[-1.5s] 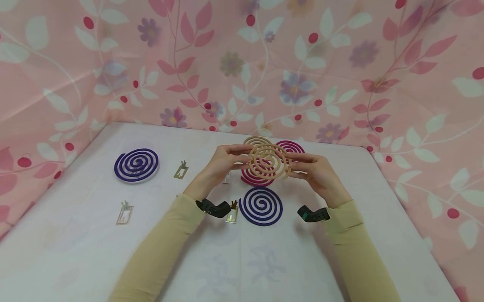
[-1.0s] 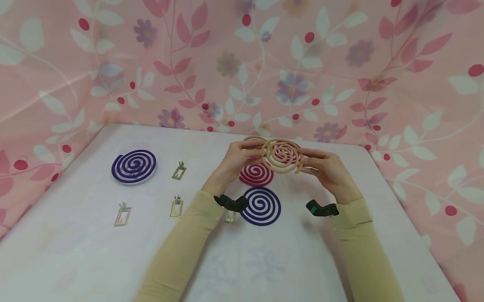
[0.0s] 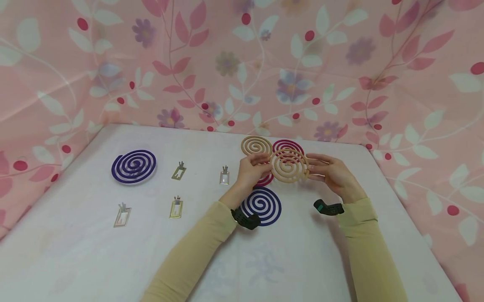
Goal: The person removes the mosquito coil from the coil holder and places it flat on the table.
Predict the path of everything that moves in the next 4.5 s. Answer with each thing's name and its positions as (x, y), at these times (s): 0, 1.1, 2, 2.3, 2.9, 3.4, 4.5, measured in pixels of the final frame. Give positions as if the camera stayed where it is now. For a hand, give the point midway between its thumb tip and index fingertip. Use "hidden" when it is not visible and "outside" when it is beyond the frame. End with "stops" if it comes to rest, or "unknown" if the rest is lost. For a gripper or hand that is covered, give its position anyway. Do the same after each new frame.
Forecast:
tan mosquito coil: (289, 166) (292, 175) stops
left hand: (270, 160) (274, 170) (280, 174) (280, 174) (281, 173) (280, 171) (262, 147)
right hand: (307, 160) (310, 170) (313, 170) (314, 169) (313, 169) (314, 168) (309, 154)

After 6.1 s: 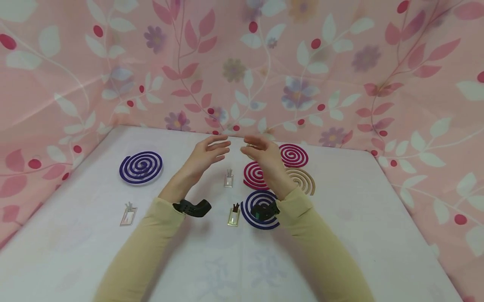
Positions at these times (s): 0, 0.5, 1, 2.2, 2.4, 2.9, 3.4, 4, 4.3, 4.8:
left hand: (225, 142) (191, 144) (146, 152) (108, 159) (107, 159) (111, 160) stops
right hand: (242, 142) (221, 138) (197, 145) (163, 163) (157, 169) (151, 180) stops

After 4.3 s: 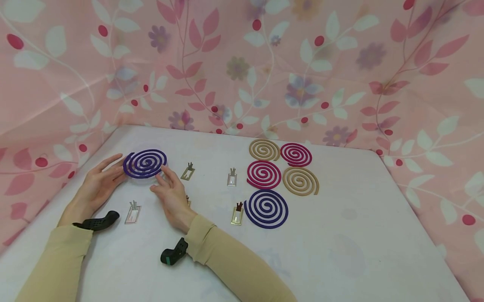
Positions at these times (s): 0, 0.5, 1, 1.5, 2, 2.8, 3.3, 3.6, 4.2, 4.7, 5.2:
purple mosquito coil: (145, 164) (144, 163) (140, 158) (142, 155) (146, 150) (164, 147) (169, 147) (172, 146) (188, 153) (204, 164) (220, 176)
left hand: (117, 161) (115, 160) (111, 156) (113, 151) (116, 146) (134, 146) (142, 147) (145, 146) (164, 151) (182, 164) (197, 174)
right hand: (153, 177) (152, 177) (148, 174) (155, 167) (164, 159) (183, 149) (189, 147) (193, 145) (209, 151) (223, 162) (240, 175)

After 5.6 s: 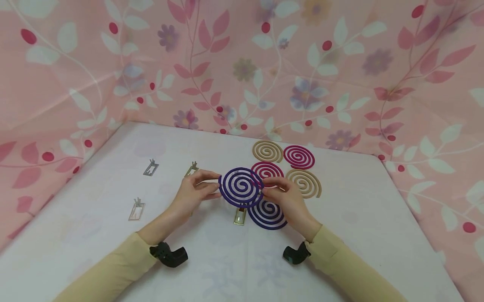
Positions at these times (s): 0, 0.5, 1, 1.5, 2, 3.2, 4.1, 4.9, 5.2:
purple mosquito coil: (241, 187) (259, 190) (281, 192) (295, 189) (298, 195) (310, 212) (312, 216) stops
left hand: (217, 181) (236, 185) (258, 186) (271, 181) (274, 186) (288, 203) (289, 208) stops
right hand: (262, 186) (280, 187) (301, 186) (312, 183) (316, 187) (325, 205) (328, 209) stops

